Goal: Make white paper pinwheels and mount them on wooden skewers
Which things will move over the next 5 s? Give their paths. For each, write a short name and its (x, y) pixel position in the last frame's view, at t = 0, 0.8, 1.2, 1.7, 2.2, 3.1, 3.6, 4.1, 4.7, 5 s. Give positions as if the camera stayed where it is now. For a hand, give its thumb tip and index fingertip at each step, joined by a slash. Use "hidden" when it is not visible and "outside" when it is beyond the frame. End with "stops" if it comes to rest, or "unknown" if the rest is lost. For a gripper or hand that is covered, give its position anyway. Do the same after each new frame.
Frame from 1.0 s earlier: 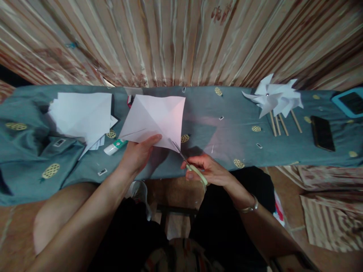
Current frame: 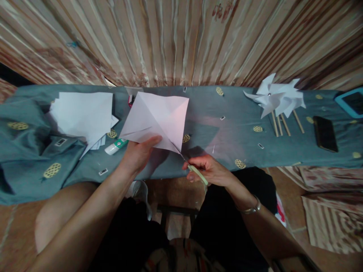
square white paper with diagonal slits: (158, 120) (162, 122) (162, 123) (161, 123) (165, 126) (170, 130) stops
left hand: (163, 136)/(155, 122) (167, 140)/(160, 124) (166, 139)/(160, 125) (168, 141)/(162, 128) (171, 143)/(165, 131) (173, 146)/(168, 137) unknown

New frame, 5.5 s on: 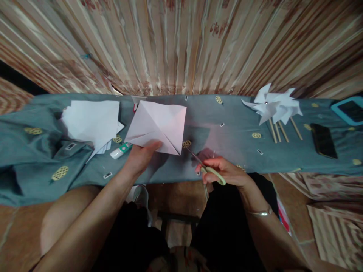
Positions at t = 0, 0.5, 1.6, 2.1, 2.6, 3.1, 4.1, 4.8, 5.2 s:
square white paper with diagonal slits: (158, 128) (183, 148) (197, 128) (177, 134) (159, 117) (164, 120) (163, 122) (163, 122) (169, 126)
scissors with light green handles: (204, 166) (223, 136) (225, 134) (208, 146) (194, 166) stops
left hand: (163, 142)/(160, 134) (177, 156)/(173, 151) (188, 157)/(188, 150) (165, 135)/(170, 130) (145, 124)/(153, 119) (152, 128)/(161, 124) (150, 128)/(160, 125) (153, 128)/(160, 126) (157, 131)/(164, 130)
right hand: (202, 177)/(197, 173) (213, 142)/(211, 136) (211, 138)/(215, 137) (197, 150)/(198, 146) (195, 178)/(183, 172) (191, 178)/(184, 174) (188, 181)/(184, 174) (186, 179)/(184, 173) (188, 178)/(183, 172)

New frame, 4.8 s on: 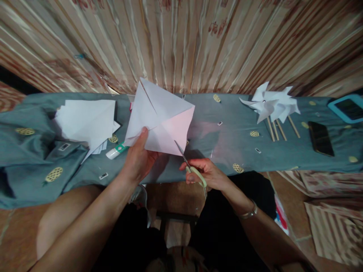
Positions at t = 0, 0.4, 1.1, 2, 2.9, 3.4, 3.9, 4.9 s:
square white paper with diagonal slits: (159, 121) (166, 125) (169, 129) (172, 129) (172, 130) (172, 130) (157, 123) (188, 136)
scissors with light green handles: (188, 165) (189, 164) (189, 163) (191, 163) (190, 162) (191, 162) (196, 165) (219, 138)
left hand: (148, 127)/(156, 126) (153, 130)/(160, 130) (157, 131)/(163, 131) (160, 135)/(163, 131) (161, 136)/(165, 134) (161, 136)/(165, 133) (146, 127)/(151, 122) (162, 136)/(177, 139)
right hand: (183, 179)/(181, 172) (185, 178)/(181, 172) (183, 178)/(181, 170) (183, 179)/(188, 173) (182, 178)/(186, 173) (182, 177)/(182, 171) (192, 179)/(187, 168) (206, 144)/(209, 139)

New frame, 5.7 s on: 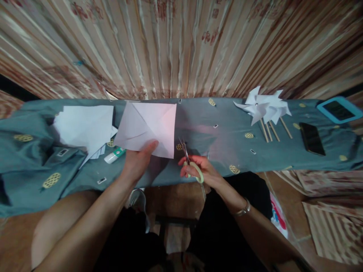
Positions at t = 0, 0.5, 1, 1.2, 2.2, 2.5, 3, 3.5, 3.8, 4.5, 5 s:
square white paper with diagonal slits: (149, 130) (152, 129) (155, 131) (155, 131) (153, 130) (154, 129) (157, 132) (158, 133) (161, 135) (164, 137) (164, 137)
scissors with light green handles: (189, 162) (185, 171) stops
left hand: (157, 139)/(150, 128) (165, 140)/(158, 130) (167, 142)/(159, 130) (167, 143)/(158, 130) (165, 141)/(157, 129) (165, 143)/(158, 133) (167, 145)/(160, 137) (168, 147)/(162, 138) (170, 148)/(164, 139) (171, 150)/(166, 139) (171, 150)/(167, 141)
right hand: (182, 169)/(181, 166) (178, 182)/(177, 180) (178, 181)/(177, 180) (178, 182)/(177, 181) (176, 184)/(178, 179) (176, 184)/(178, 179) stops

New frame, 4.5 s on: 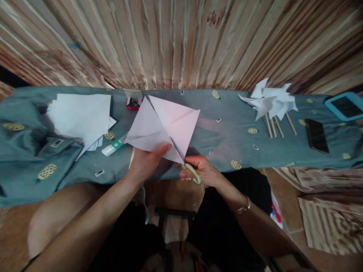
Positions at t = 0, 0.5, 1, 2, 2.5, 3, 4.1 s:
square white paper with diagonal slits: (164, 128) (165, 129) (167, 130) (166, 130) (166, 130) hidden (186, 143)
scissors with light green handles: (185, 164) (185, 163) (186, 162) (186, 161) (187, 162) (209, 161) (236, 129)
left hand: (172, 142)/(166, 132) (172, 143)/(168, 134) (174, 146)/(169, 140) stops
right hand: (177, 177)/(176, 171) (177, 178)/(177, 170) (178, 176)/(176, 169) (177, 175)/(178, 169) (177, 175)/(180, 171) (203, 174)/(204, 165) (235, 133)/(239, 126)

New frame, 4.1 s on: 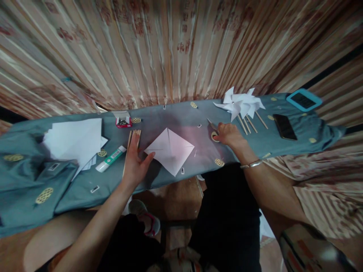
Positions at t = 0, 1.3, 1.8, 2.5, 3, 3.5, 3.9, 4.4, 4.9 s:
left hand: (157, 153)/(147, 136) (174, 163)/(177, 156) (174, 163)/(177, 156) (174, 163)/(176, 155) (174, 163)/(176, 155) (174, 163)/(176, 155) (174, 163)/(177, 154) (157, 163)/(159, 153) (161, 171)/(156, 156)
right hand: (215, 135)/(218, 129) (167, 137)/(168, 131) (166, 130)/(168, 125) (173, 124)/(172, 122) (180, 148)/(186, 135) (195, 145)/(197, 134) (179, 153)/(171, 146) (175, 155)/(172, 147) (171, 168)/(172, 146)

